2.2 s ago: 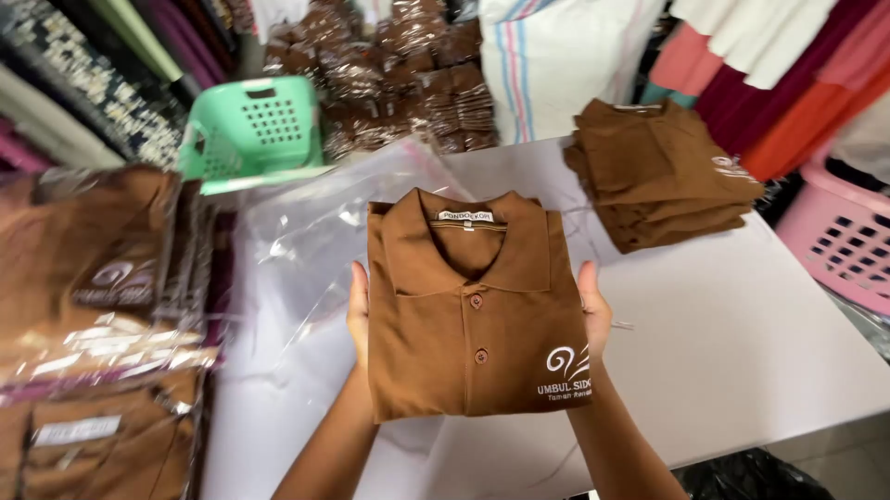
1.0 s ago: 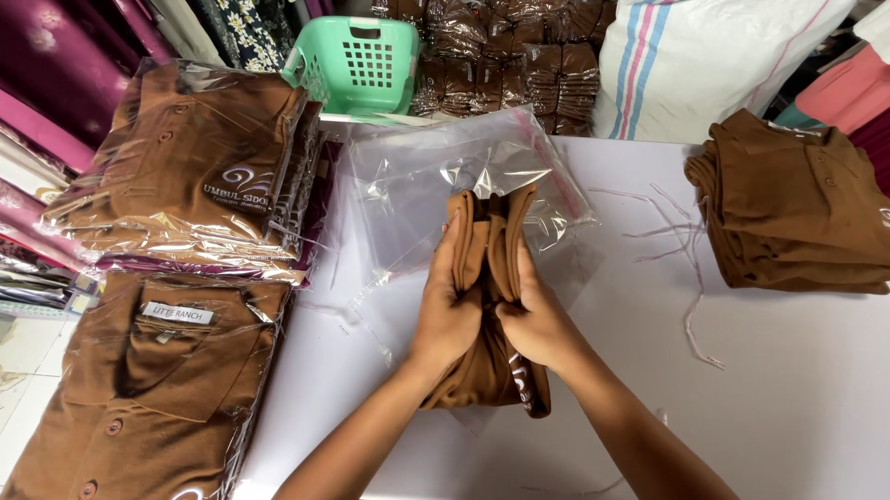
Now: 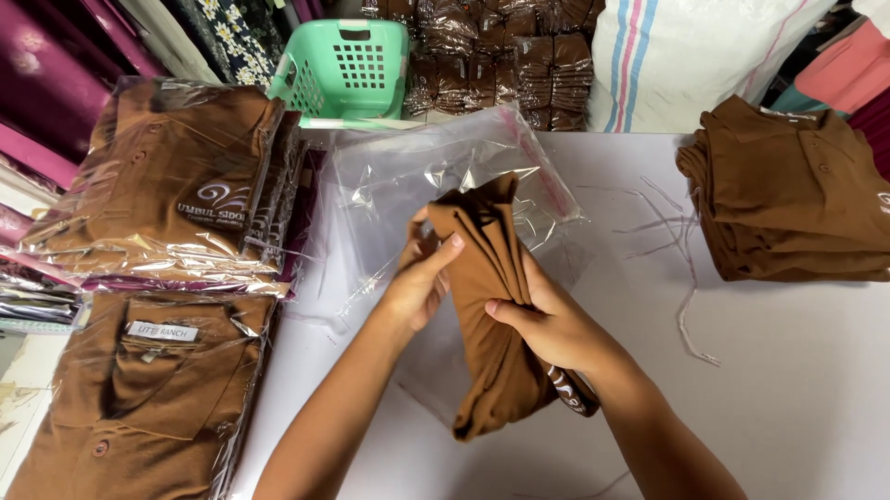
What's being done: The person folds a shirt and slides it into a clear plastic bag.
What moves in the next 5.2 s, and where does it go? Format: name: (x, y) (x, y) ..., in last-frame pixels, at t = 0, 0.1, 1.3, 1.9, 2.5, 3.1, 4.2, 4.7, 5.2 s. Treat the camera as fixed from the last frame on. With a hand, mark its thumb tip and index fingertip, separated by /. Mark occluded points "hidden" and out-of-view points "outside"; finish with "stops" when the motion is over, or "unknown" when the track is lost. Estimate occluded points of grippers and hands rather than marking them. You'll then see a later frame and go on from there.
brown polo shirt: (498, 308) (506, 316) (601, 262) (655, 267) (652, 267) (645, 270) (641, 271) (639, 271) (634, 275)
clear plastic bag: (476, 319) (476, 319) (473, 310) (497, 238) (509, 246) (473, 241) (463, 197) (476, 178) (486, 180)
left hand: (461, 240)/(438, 209) (481, 241)/(467, 212) (408, 321)/(411, 324) (447, 267)/(441, 266) (469, 324)/(481, 303) (435, 280)/(427, 290) (453, 265)/(452, 201) (399, 248)/(418, 233) (454, 231)/(458, 212)
right hand: (492, 304)/(499, 234) (505, 310)/(501, 238) (589, 273)/(605, 224) (642, 266)/(667, 219) (636, 267)/(656, 232) (631, 268)/(650, 230) (625, 267)/(647, 231) (625, 267)/(637, 235) (621, 274)/(635, 240)

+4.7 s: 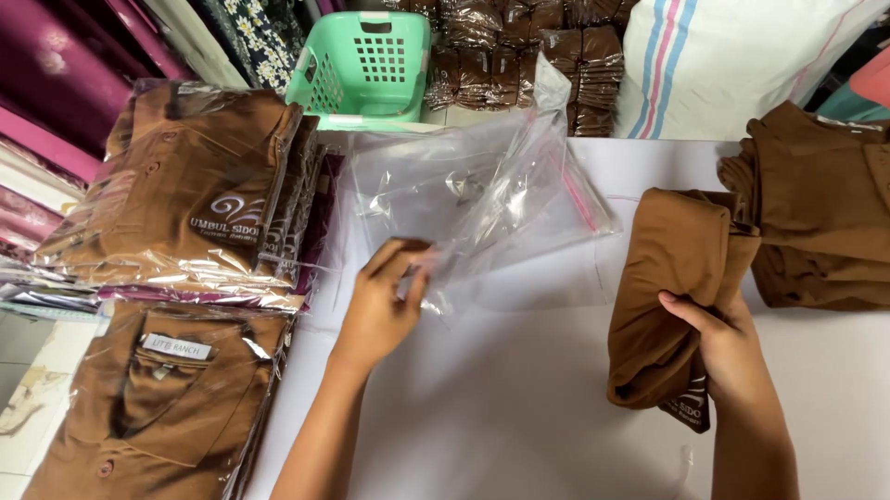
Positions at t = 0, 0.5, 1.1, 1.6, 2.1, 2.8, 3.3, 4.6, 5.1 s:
brown polo shirt: (677, 300) (672, 304) (697, 299) (601, 360) (573, 340) (601, 315) (573, 332) (576, 296) (567, 288)
clear plastic bag: (503, 194) (514, 200) (541, 181) (569, 195) (557, 203) (563, 196) (585, 229) (592, 266) (575, 281)
left hand: (419, 268)/(440, 254) (478, 253)/(484, 235) (485, 254)/(511, 202) (518, 219)/(521, 205) (514, 227)/(522, 218) (545, 246)/(546, 206) (585, 308)/(603, 304) (551, 387)/(569, 341) (479, 326)/(480, 278)
right hand: (663, 297)/(676, 260) (658, 304)/(674, 265) (678, 306)/(703, 265) (665, 381)/(615, 341) (606, 355)/(558, 297) (595, 320)/(599, 270) (567, 300)/(587, 285) (567, 273)/(585, 238) (566, 263)/(579, 248)

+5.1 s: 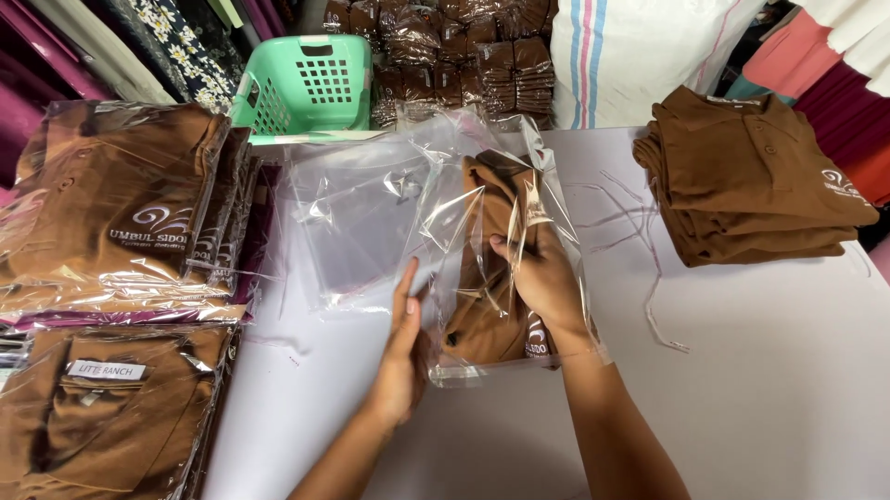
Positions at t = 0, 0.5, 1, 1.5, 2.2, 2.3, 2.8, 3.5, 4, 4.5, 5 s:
brown polo shirt: (501, 264) (507, 254) (510, 250) (513, 261) (500, 287) (490, 296) (497, 295) (507, 289) (510, 292) (501, 285) (493, 287)
clear plastic bag: (503, 253) (518, 259) (519, 269) (525, 279) (509, 297) (498, 301) (517, 307) (521, 304) (517, 312) (515, 300) (508, 308)
left hand: (411, 300)/(415, 260) (459, 374)/(431, 283) (446, 388)/(501, 372) (478, 436)/(448, 338) (405, 184)/(411, 183) (425, 140)/(424, 166) (535, 151)/(539, 156) (421, 213)/(432, 218) (404, 185)/(407, 180) (435, 230)/(461, 237) (364, 181)/(413, 184)
right hand: (496, 239)/(508, 226) (500, 228)/(548, 196) (503, 226)/(530, 191) (507, 242)/(524, 193) (493, 273)/(506, 223) (495, 293)/(497, 223) (497, 299)/(499, 231) (508, 283)/(541, 223) (504, 285)/(534, 227) (494, 263)/(537, 209) (474, 293)/(500, 211)

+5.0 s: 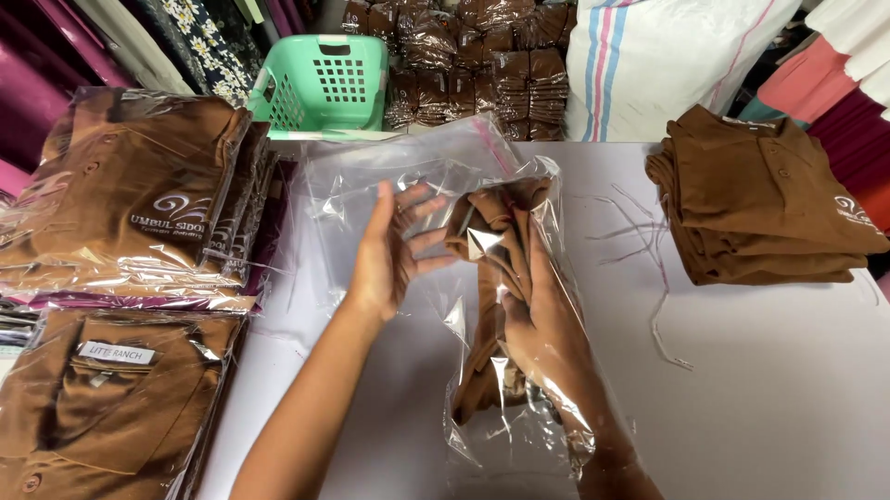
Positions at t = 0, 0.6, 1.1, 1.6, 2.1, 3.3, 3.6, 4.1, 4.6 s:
brown polo shirt: (503, 294) (516, 296) (511, 318) (520, 320) (527, 313) (522, 323) stops
clear plastic bag: (517, 317) (529, 321) (525, 337) (521, 333) (533, 333) (531, 352) stops
left hand: (382, 184)/(427, 188) (473, 286)/(455, 262) (447, 297)/(435, 276) (446, 296)/(429, 274) (468, 396)/(454, 362) (450, 340)/(463, 355) (442, 341)/(450, 348) (433, 340)/(440, 342) (440, 363)/(446, 365)
right hand: (483, 300)/(513, 219) (519, 288)/(557, 222) (507, 299)/(539, 229) (514, 307)/(547, 233) (528, 296)/(560, 240) (529, 305)/(544, 238) (527, 300)/(546, 236) (531, 313)/(555, 254) (515, 317)/(538, 249)

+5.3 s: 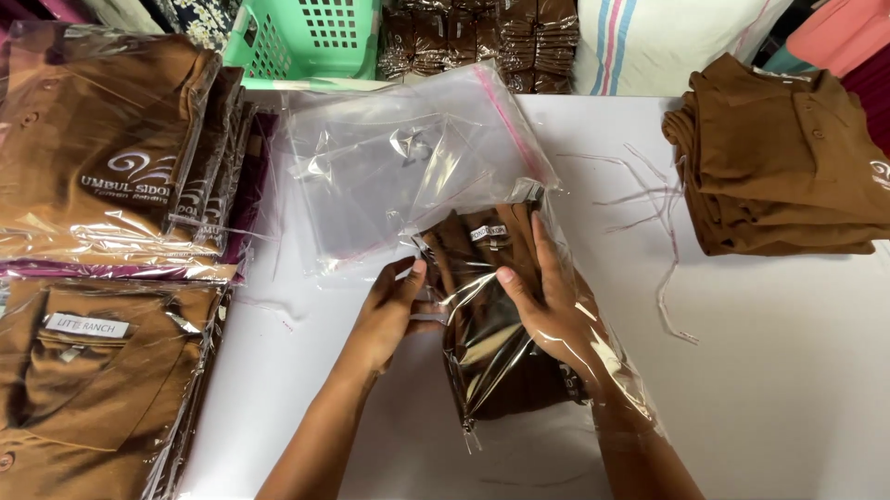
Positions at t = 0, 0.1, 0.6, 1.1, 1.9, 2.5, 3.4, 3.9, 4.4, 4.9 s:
brown polo shirt: (501, 308) (499, 311) (498, 304) (499, 309) (502, 320) (514, 331) (515, 333) (511, 331) (516, 320) (514, 320)
clear plastic bag: (517, 319) (516, 325) (512, 317) (514, 323) (516, 329) (520, 334) (518, 340) (516, 334) (519, 326) (520, 327)
left hand: (423, 255)/(416, 263) (418, 253)/(413, 262) (423, 253)/(419, 258) (411, 266)/(406, 256) (426, 277)/(410, 261) (417, 250)/(415, 264) (400, 246)/(405, 259) (402, 252)/(405, 254) (408, 252)/(409, 254) (408, 246)/(414, 251)
right hand: (499, 275)/(535, 215) (512, 266)/(527, 214) (526, 298)/(500, 234) (499, 305)/(483, 268) (499, 344)/(489, 282) (478, 478)/(437, 382) (499, 443)/(475, 380) (493, 329)/(502, 269) (472, 277)/(513, 228) (470, 290)/(511, 212)

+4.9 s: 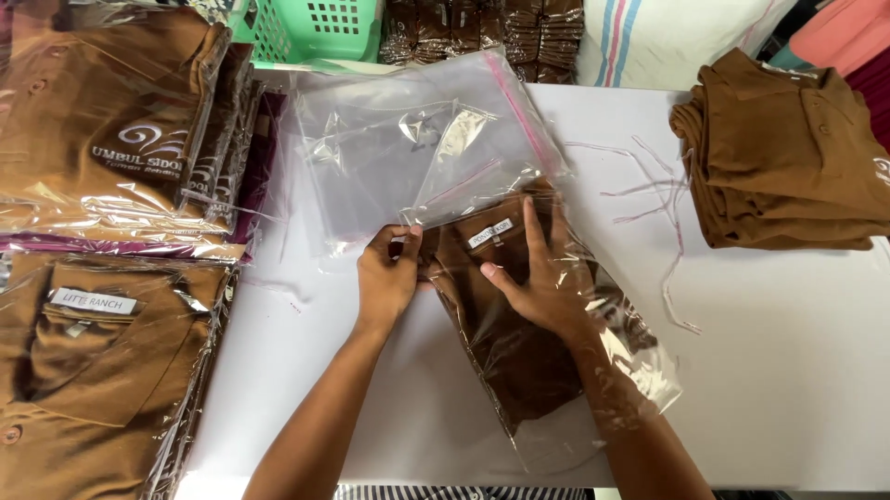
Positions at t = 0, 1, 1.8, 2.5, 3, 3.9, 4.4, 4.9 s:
brown polo shirt: (526, 306) (512, 316) (518, 316) (521, 313) (515, 325) (500, 334) stops
clear plastic bag: (531, 312) (518, 317) (522, 318) (521, 317) (514, 329) (502, 354) (500, 345) (502, 343)
left hand: (422, 229)/(427, 235) (410, 232)/(415, 240) (435, 252)/(420, 238) (446, 351)/(442, 338) (431, 370)/(426, 360) (417, 384)/(406, 371) (420, 242)/(400, 244) (415, 218)/(415, 224)
right hand: (482, 275)/(526, 198) (513, 394)/(562, 321) (653, 384)/(653, 351) (621, 348)/(608, 341) (605, 398)/(608, 377) (603, 418)/(594, 382) (580, 281)/(584, 272) (564, 216)/(567, 220)

